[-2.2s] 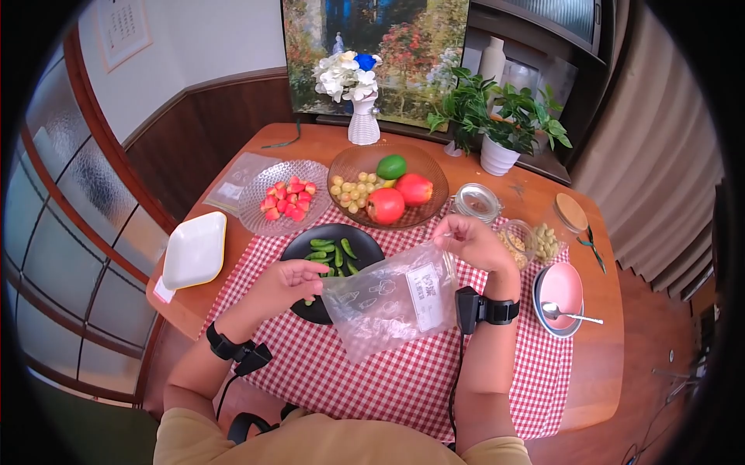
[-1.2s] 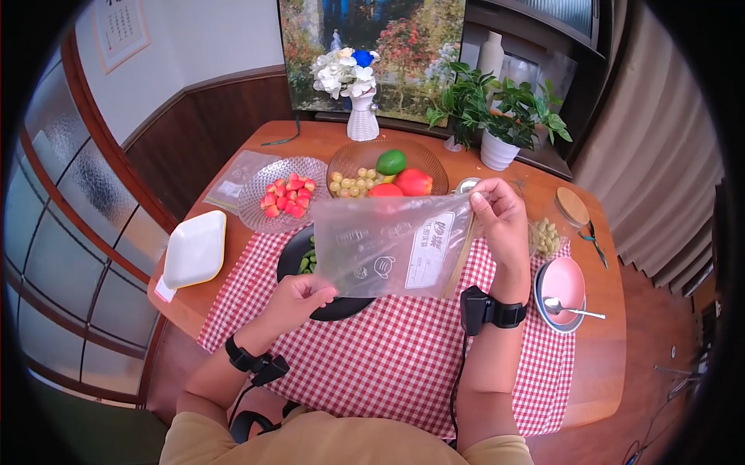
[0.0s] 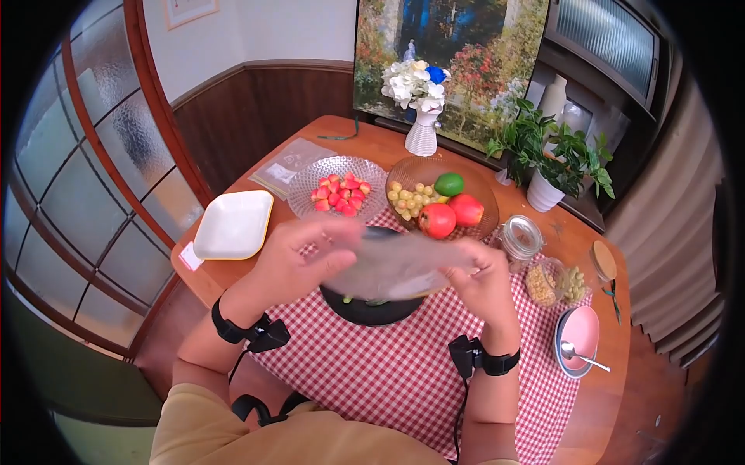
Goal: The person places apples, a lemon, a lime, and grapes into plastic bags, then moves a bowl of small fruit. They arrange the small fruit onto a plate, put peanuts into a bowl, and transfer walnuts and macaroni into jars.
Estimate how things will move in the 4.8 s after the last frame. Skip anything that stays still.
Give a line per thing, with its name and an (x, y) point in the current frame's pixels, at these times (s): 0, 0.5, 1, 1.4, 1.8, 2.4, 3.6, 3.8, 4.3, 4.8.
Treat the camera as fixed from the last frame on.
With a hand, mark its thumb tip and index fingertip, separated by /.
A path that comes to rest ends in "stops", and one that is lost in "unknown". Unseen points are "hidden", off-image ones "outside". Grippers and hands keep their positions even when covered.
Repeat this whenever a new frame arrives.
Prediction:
clear zip bag with white label: (390, 265) (443, 196) (276, 120) (276, 144) (280, 152) (287, 164) stops
left hand: (350, 261)/(357, 222) (384, 264)/(390, 251) (254, 152)/(259, 155) (253, 153)/(255, 153) (259, 154)/(260, 154) (257, 172)/(255, 172) (349, 215)/(350, 208) (358, 255)/(361, 239) (368, 308)/(377, 250) (370, 304)/(377, 254)
right hand: (435, 266)/(440, 242) (472, 231)/(469, 226) (491, 233)/(488, 231) (538, 246)/(534, 245) (517, 243)/(515, 242) (502, 244)/(504, 243) (506, 240)/(507, 241) (461, 246)/(465, 255) (420, 272)/(429, 284) (422, 268)/(428, 288)

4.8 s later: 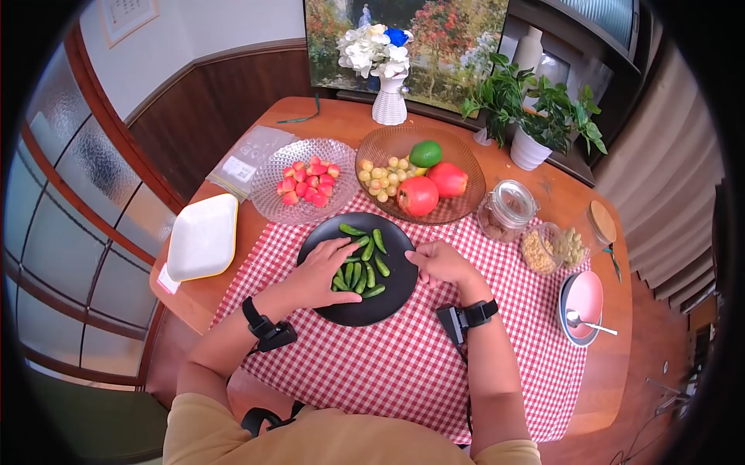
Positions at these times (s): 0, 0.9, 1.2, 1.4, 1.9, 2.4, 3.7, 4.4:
black round plate: (357, 269) (357, 269) (357, 269) (357, 269) (358, 268) (358, 270) (370, 285) (481, 274)
bunch of small green peppers: (360, 264) (359, 273) (360, 278) (362, 278) (361, 276) (362, 278) (374, 288) (469, 262)
left hand: (357, 302)/(356, 245) (352, 297)/(370, 241) (348, 299)/(368, 247) (350, 294)/(367, 249) (356, 280)/(362, 257) (357, 282)/(359, 260) (361, 311)/(385, 267) (381, 219)/(388, 219)
right hand: (408, 253)/(418, 273) (408, 252)/(419, 272) (408, 253)/(417, 272) (407, 253)/(416, 272) (399, 258)/(405, 259) (400, 256)/(403, 260) (416, 270)/(405, 278) (544, 274)/(527, 260)

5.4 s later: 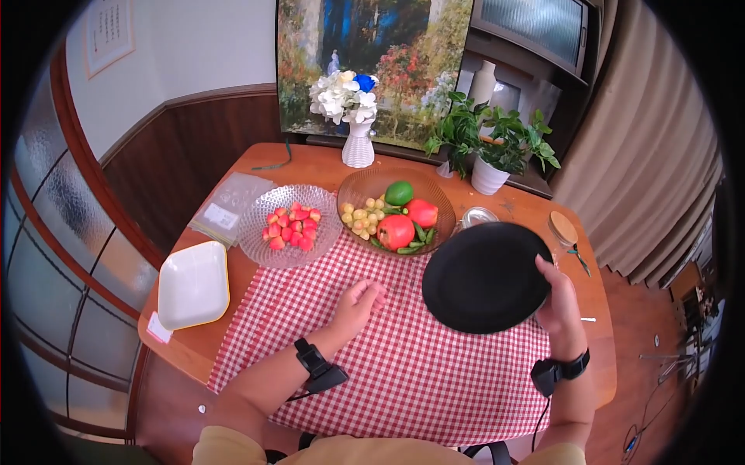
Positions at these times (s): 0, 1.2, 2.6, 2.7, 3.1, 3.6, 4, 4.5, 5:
black round plate: (487, 277) (373, 315) stops
clear textured glass dish: (290, 226) (290, 226) (310, 196) (323, 188) (307, 169) (250, 191) (272, 211) (282, 221) (282, 222)
pile of small red fruit: (291, 228) (291, 228) (312, 205) (337, 204) (372, 210) stops
left hand: (377, 286)/(383, 292) (305, 249)/(317, 255) (261, 180)/(267, 188) (281, 162)/(285, 172) (265, 132)/(265, 143) (207, 195)/(219, 200) (245, 231)/(253, 229) (264, 249)/(274, 246) (271, 251)/(283, 249)
right hand: (537, 258)/(520, 256) (440, 293)/(434, 300) (438, 293)/(433, 298) (439, 293)/(434, 298) (438, 293)/(433, 299) (438, 293)/(433, 298) (439, 294)/(433, 299) (437, 295)/(433, 300) (422, 317)/(426, 329)

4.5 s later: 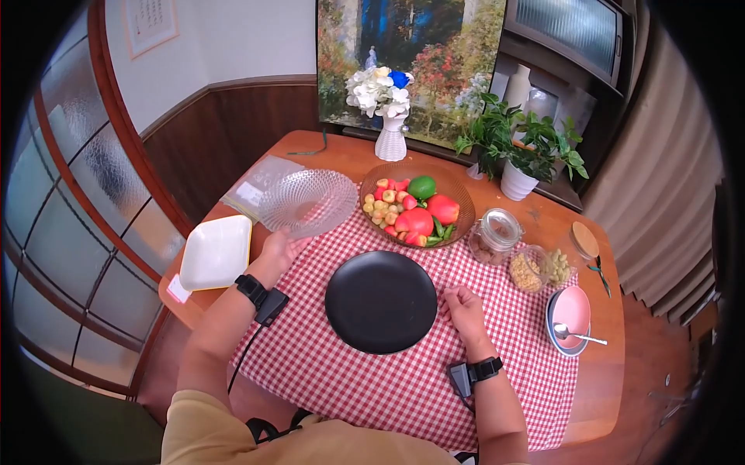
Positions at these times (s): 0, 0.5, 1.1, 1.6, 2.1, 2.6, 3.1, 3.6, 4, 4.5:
black round plate: (381, 301) (381, 301) (371, 297) (326, 252) (316, 204) stops
clear textured glass dish: (309, 203) (308, 204) (308, 203) (294, 182) (306, 195) (310, 200) stops
left hand: (288, 227)/(298, 226) (294, 229)/(306, 229) (294, 232)/(303, 230) (277, 219)/(286, 214) (287, 226)/(295, 223) (291, 222)/(300, 224) (291, 223)/(298, 233) (293, 228)/(312, 246) (234, 277)/(254, 284) (222, 291)/(226, 285)
right hand: (447, 290)/(442, 295) (427, 310)/(430, 323) (413, 310)/(408, 306) (355, 267)/(353, 261) (337, 225)/(331, 221) (349, 260)/(342, 265) (435, 236)/(422, 247) (430, 238)/(418, 242) (428, 236)/(414, 243) (431, 290)/(419, 294)

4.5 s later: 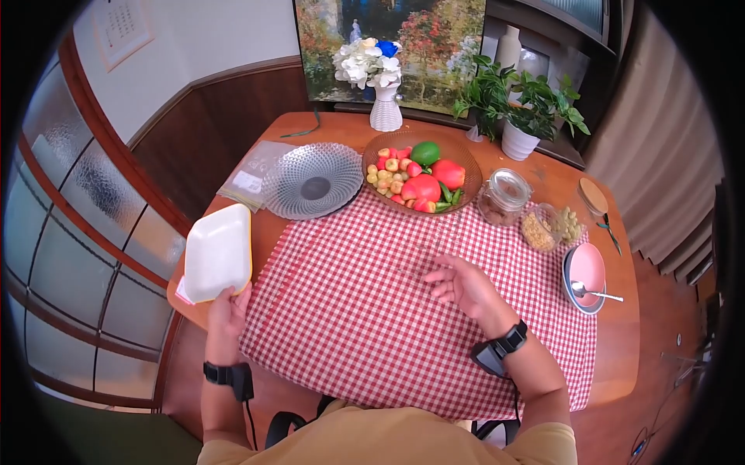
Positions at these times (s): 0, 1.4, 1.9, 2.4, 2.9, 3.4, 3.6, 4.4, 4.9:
white square dish with yellow rim: (218, 252) (333, 280) stops
pink shallow bowl: (587, 274) (587, 274) (587, 274) (587, 274) (586, 275) (586, 276) (590, 272) (568, 281) (509, 319)
metal spoon: (595, 293) (595, 293) (595, 293) (595, 293) (585, 295) (584, 297) (585, 295) (574, 301) (523, 342)
left hand: (231, 285)/(234, 278) (487, 322)/(489, 333) (492, 340)/(490, 343) (491, 344)/(489, 345) (491, 344)/(490, 344) (493, 345)/(491, 344) (494, 344)/(492, 343) (491, 337)/(492, 332) (486, 325)/(484, 303)
right hand: (448, 257)/(435, 263) (493, 293)/(486, 296) (596, 266)/(593, 270) (605, 291)/(609, 304) (597, 280)/(601, 278) (599, 268)/(600, 269) (603, 266)/(602, 267) (584, 270)/(582, 268) (542, 278)/(549, 286)

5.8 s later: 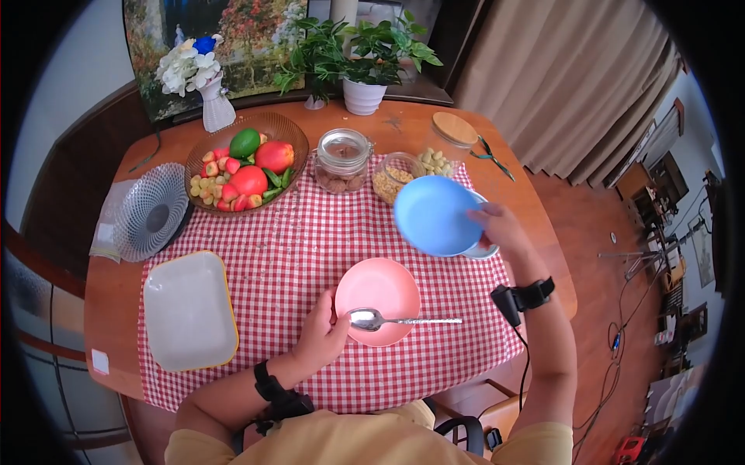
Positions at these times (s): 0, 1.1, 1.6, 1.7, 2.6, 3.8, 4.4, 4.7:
pink shallow bowl: (377, 302) (382, 306) (382, 307) (384, 308) (389, 320) stops
metal spoon: (402, 321) (406, 323) (486, 238) (483, 234) (493, 240) (493, 240) hidden hidden
blue shallow bowl: (439, 215) (336, 237) stops
glass cup of macaroni: (396, 176) (396, 176) (396, 176) (396, 176) (398, 180) (445, 219) (450, 223) (454, 223)
left hand: (348, 314)/(343, 287) (350, 311)/(347, 289) (349, 309)/(347, 290) (349, 308)/(348, 291) (353, 314)/(353, 297) stops
right hand: (468, 209)/(469, 223) (445, 331)/(447, 338) (502, 255)/(494, 270) (503, 252)/(495, 267) (408, 194)/(419, 177) (481, 208)/(471, 225) (490, 216)/(480, 231) (490, 224)/(483, 232)

